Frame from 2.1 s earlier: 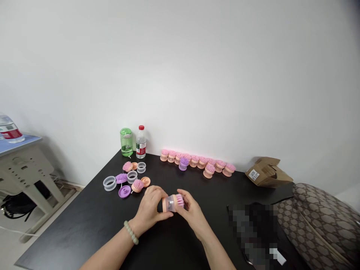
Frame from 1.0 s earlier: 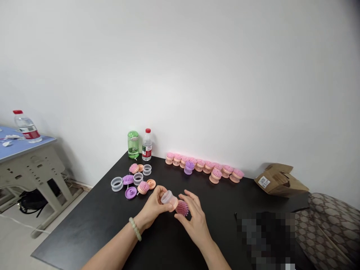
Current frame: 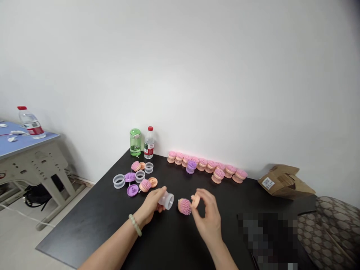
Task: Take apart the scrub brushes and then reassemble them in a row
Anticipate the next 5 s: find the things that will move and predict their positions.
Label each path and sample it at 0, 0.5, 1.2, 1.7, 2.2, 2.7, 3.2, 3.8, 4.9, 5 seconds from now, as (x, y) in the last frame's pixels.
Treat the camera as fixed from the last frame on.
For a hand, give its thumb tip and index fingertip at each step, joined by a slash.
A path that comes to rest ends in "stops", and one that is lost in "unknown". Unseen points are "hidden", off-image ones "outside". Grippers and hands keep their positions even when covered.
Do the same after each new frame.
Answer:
pink bristle brush head: (184, 206) (184, 206) (159, 189) (157, 187) (154, 184) (152, 182) stops
clear plastic brush body: (166, 200) (169, 203) hidden hidden (141, 195) stops
peach brush lid: (196, 200) (195, 209) (163, 196) (162, 188) stops
purple bristle brush head: (192, 164) (192, 164) (192, 164) (192, 164) (187, 166) (182, 197) (186, 204) (187, 202) (187, 207) (187, 207)
clear plastic brush body: (191, 168) (191, 168) (191, 168) (191, 168) (186, 170) (176, 200) (179, 206) (179, 203) (177, 208) (176, 209)
purple brush lid: (190, 171) (190, 171) (190, 171) (187, 172) (184, 173) (171, 202) (173, 207) (173, 204) (172, 211) (169, 210)
left hand: (168, 186)/(168, 201) (170, 213)/(177, 194) (153, 189)/(160, 183) (159, 190)/(160, 179) (164, 199)/(167, 185) (174, 213)/(174, 194) (179, 216)/(177, 202) (176, 212)/(176, 200) (178, 199)/(175, 206) (176, 196)/(174, 208)
right hand: (195, 204)/(196, 193) (196, 217)/(191, 204) (162, 196)/(160, 183) (176, 179)/(179, 167) (185, 170)/(187, 165) (178, 193)/(182, 188) (180, 208)/(181, 198) (184, 205)/(184, 192) (179, 217)/(182, 198) (180, 218)/(183, 198)

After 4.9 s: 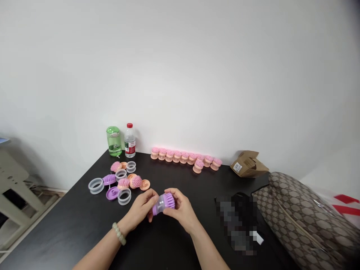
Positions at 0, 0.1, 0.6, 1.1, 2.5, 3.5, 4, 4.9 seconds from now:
purple bristle brush head: (169, 201) (169, 202) (171, 199) hidden (161, 188) (147, 189) (145, 188) (143, 187)
clear plastic brush body: (160, 204) (159, 205) (152, 199) (154, 198) (139, 200) (132, 196) stops
purple brush lid: (155, 208) (152, 208) (157, 206) (162, 201) (169, 195) (153, 197) (152, 195) hidden
pink bristle brush head: (199, 164) (199, 164) (199, 164) (199, 164) (199, 164) (198, 163) (177, 178) (168, 195)
clear plastic brush body: (197, 168) (197, 168) (197, 168) (197, 168) (197, 168) (183, 177) (174, 182) (161, 200)
peach brush lid: (197, 170) (197, 170) (197, 170) (197, 170) (197, 170) (181, 180) (172, 186) (156, 204)
left hand: (160, 195)/(158, 203) (158, 193)/(157, 204) (156, 211)/(156, 196) (162, 207)/(158, 194) (140, 205)/(149, 186) (151, 204)/(156, 199) (149, 201)/(155, 195) (158, 209)/(160, 199)
right hand: (161, 212)/(164, 193) (163, 213)/(166, 193) (168, 204)/(169, 192) (160, 209)/(161, 193) (169, 202)/(164, 184) (192, 166)/(194, 158) (176, 181)/(175, 174) (164, 197)/(165, 190)

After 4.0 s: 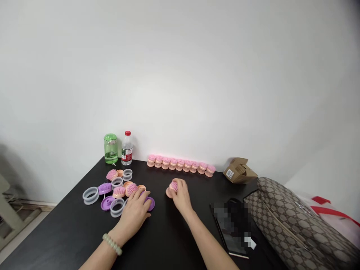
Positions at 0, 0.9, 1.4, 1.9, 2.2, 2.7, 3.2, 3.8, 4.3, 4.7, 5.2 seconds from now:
purple brush lid: (150, 203) hidden hidden (147, 188) stops
pink bristle brush head: (174, 185) (167, 202) (166, 204) (166, 205) (166, 207) (165, 207) (167, 210) (174, 203) (162, 203) stops
clear plastic brush body: (171, 190) (159, 207) (157, 208) (157, 208) (157, 210) (157, 208) (158, 211) (151, 199) (148, 197) (155, 202) (149, 203)
peach brush lid: (169, 194) (154, 211) (152, 211) (151, 210) (151, 212) (151, 211) (152, 213) (145, 204) (149, 206) (158, 211) (161, 209)
left hand: (146, 210)/(152, 203) (156, 217)/(158, 207) (156, 217)/(156, 207) (154, 218)/(155, 207) (154, 219)/(155, 207) (152, 217)/(156, 207) (154, 219)/(157, 210) (153, 205)/(152, 190) (152, 201)/(148, 194) (158, 208)/(158, 197) (154, 201)/(147, 198)
right hand: (173, 189)/(172, 181) (162, 205)/(163, 198) (162, 208)/(165, 194) (162, 210)/(165, 195) (161, 217)/(164, 198) (162, 216)/(164, 198) (161, 219)/(163, 203) (169, 207)/(172, 199) (162, 210)/(165, 195) (159, 212)/(158, 204) (158, 213)/(160, 202)

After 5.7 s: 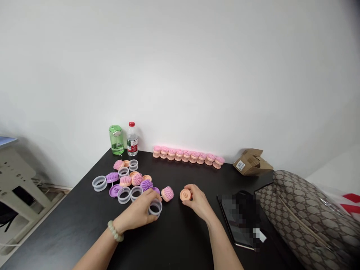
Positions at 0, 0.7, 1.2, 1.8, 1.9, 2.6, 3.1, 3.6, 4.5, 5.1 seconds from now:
pink bristle brush head: (168, 194) (162, 192) (156, 185) stops
clear plastic brush body: (155, 208) hidden hidden hidden hidden (147, 196) stops
peach brush lid: (186, 195) (172, 195) (162, 191) stops
pink bristle brush head: (220, 160) (220, 160) (220, 160) (220, 160) (220, 160) (215, 163) (190, 182) (163, 201) (167, 200) (169, 201)
clear plastic brush body: (218, 164) (218, 164) (218, 164) (218, 164) (218, 164) (200, 176) (185, 187) (153, 203) (156, 202) (157, 203)
peach brush lid: (217, 166) (217, 166) (217, 166) (217, 166) (217, 166) (213, 169) (181, 190) hidden hidden hidden
left hand: (153, 216)/(161, 203) (143, 201)/(159, 190) (141, 199)/(156, 185) (149, 203)/(165, 194) (150, 203)/(165, 194) (159, 199)/(165, 198) (161, 211)/(167, 199) (161, 201)/(162, 193) (160, 202)/(164, 196) (161, 202)/(166, 195)
right hand: (185, 200)/(184, 190) (171, 201)/(169, 186) (172, 196)/(171, 184) (182, 178)/(182, 170) (186, 172)/(187, 164) (212, 160)/(215, 157) (190, 183)/(192, 175) (163, 201)/(166, 188) (166, 207)/(169, 187) (166, 207)/(169, 189)

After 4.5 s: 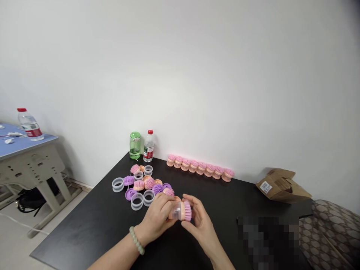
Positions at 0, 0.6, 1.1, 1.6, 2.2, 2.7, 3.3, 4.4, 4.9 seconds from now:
pink bristle brush head: (186, 211) (187, 212) (187, 212) (190, 219) (201, 204) (192, 205) hidden (192, 207) (192, 207)
clear plastic brush body: (177, 211) (177, 212) (178, 212) (179, 217) (171, 196) (169, 198) (176, 211) (126, 206) (111, 201)
peach brush lid: hidden hidden hidden (172, 216) (165, 201) (169, 200) (183, 214) (157, 237) (118, 210)
left hand: (175, 212)/(180, 207) (176, 213)/(182, 206) (177, 213)/(183, 207) (181, 224)/(181, 208) (169, 200)/(170, 190) (174, 205)/(170, 189) (183, 223)/(177, 205) (127, 209)/(137, 195) (103, 210)/(111, 197)
right hand: (181, 218)/(185, 198) (181, 218)/(184, 200) (182, 215)/(183, 202) (184, 229)/(184, 209) (196, 206)/(199, 197) (190, 209)/(193, 197) (179, 221)/(183, 201) (156, 245)/(156, 238) (118, 219)/(115, 214)

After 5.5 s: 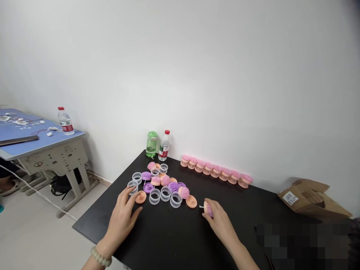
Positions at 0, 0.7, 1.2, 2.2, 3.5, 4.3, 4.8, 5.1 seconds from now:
clear plastic brush body: (166, 194) (166, 194) (164, 178) stops
pink bristle brush head: (208, 209) (182, 195) (169, 202) hidden (157, 201) stops
pink scrub brush: (245, 181) (245, 181) (245, 181) (243, 178) (199, 210) (197, 208) stops
left hand: (138, 205)/(141, 192) (164, 197)/(172, 183) (163, 175)/(165, 167) (172, 199)/(175, 194) (196, 214)/(195, 210) (195, 212)/(192, 204) (191, 210)/(193, 203) (191, 212)/(192, 204)
right hand: (205, 209)/(203, 200) (179, 201)/(177, 190) (166, 207)/(166, 193) (240, 176)/(244, 173) (196, 206)/(198, 204) (192, 213)/(197, 200) stops

